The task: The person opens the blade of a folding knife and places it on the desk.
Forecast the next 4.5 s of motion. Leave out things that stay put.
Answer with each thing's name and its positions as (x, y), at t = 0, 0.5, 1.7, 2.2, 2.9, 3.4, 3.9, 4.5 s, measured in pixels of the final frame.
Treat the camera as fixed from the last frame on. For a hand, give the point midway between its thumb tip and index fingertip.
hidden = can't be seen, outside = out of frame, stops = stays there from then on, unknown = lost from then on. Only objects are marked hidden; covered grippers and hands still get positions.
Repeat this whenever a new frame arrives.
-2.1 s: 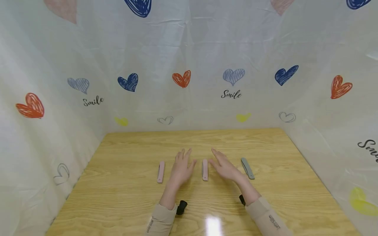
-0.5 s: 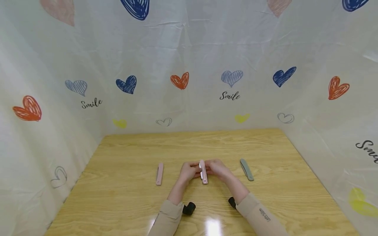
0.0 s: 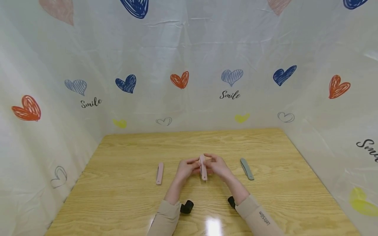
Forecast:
left hand: (198, 162) (200, 161) (198, 161) (197, 161) (195, 162) (192, 161) (187, 159) (184, 158)
right hand: (203, 159) (202, 157) (203, 157) (204, 157) (206, 158) (209, 158) (212, 156) (216, 156)

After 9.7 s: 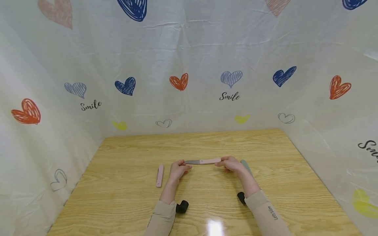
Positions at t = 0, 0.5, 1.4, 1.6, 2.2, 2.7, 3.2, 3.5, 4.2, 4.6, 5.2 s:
pink folding knife: (160, 176) (160, 176) (160, 176) (160, 176) (160, 176) (160, 176) (161, 177) (162, 177) (172, 174) (184, 171) (201, 174)
left hand: (185, 165) (185, 165) (177, 162) (169, 165) (153, 168) (151, 174) (153, 176) (154, 176) (166, 170) (179, 167) (198, 168)
right hand: (217, 162) (218, 161) (192, 169) (183, 171) (167, 171) (164, 173) (162, 174) (161, 175) (169, 168) (181, 163) (199, 165)

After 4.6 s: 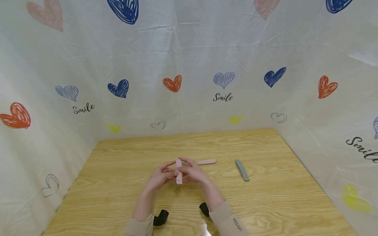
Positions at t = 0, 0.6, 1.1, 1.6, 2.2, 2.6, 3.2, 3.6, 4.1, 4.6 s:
pink folding knife: (179, 172) (196, 175) (200, 174) (202, 174) (203, 174) (204, 173) (204, 173) (205, 172) (204, 171) (202, 170)
left hand: (174, 168) (193, 169) (197, 168) (198, 167) (197, 167) (195, 167) (190, 165) (188, 164) (187, 164) (184, 163)
right hand: (176, 164) (194, 166) (197, 166) (200, 164) (202, 164) (203, 162) (206, 161) (209, 161) (212, 161) (212, 160)

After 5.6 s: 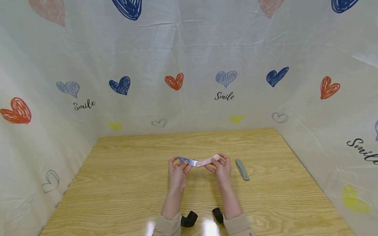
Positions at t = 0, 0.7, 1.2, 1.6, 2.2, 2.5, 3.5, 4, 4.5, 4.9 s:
left hand: (180, 160) (179, 161) (178, 163) (178, 163) (179, 162) (179, 163) (179, 169) (180, 172) stops
right hand: (214, 157) (215, 158) (216, 159) (216, 159) (216, 159) (215, 159) (215, 168) (215, 170) stops

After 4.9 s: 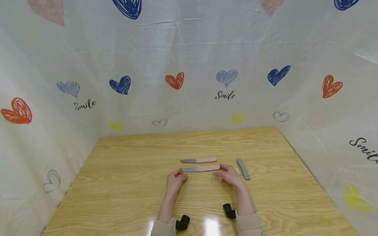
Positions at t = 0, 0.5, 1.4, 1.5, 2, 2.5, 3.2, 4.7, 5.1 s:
gray-green folding knife: (243, 168) (243, 168) (243, 168) (243, 168) (243, 168) (244, 169) (244, 171) (210, 172) (202, 178)
left hand: (182, 174) (182, 173) (208, 164) (213, 163) (233, 163) (238, 166) (239, 167) (207, 165) (199, 171)
right hand: (216, 170) (216, 170) (230, 163) (235, 162) (251, 162) (248, 164) (247, 166) (208, 163) (199, 168)

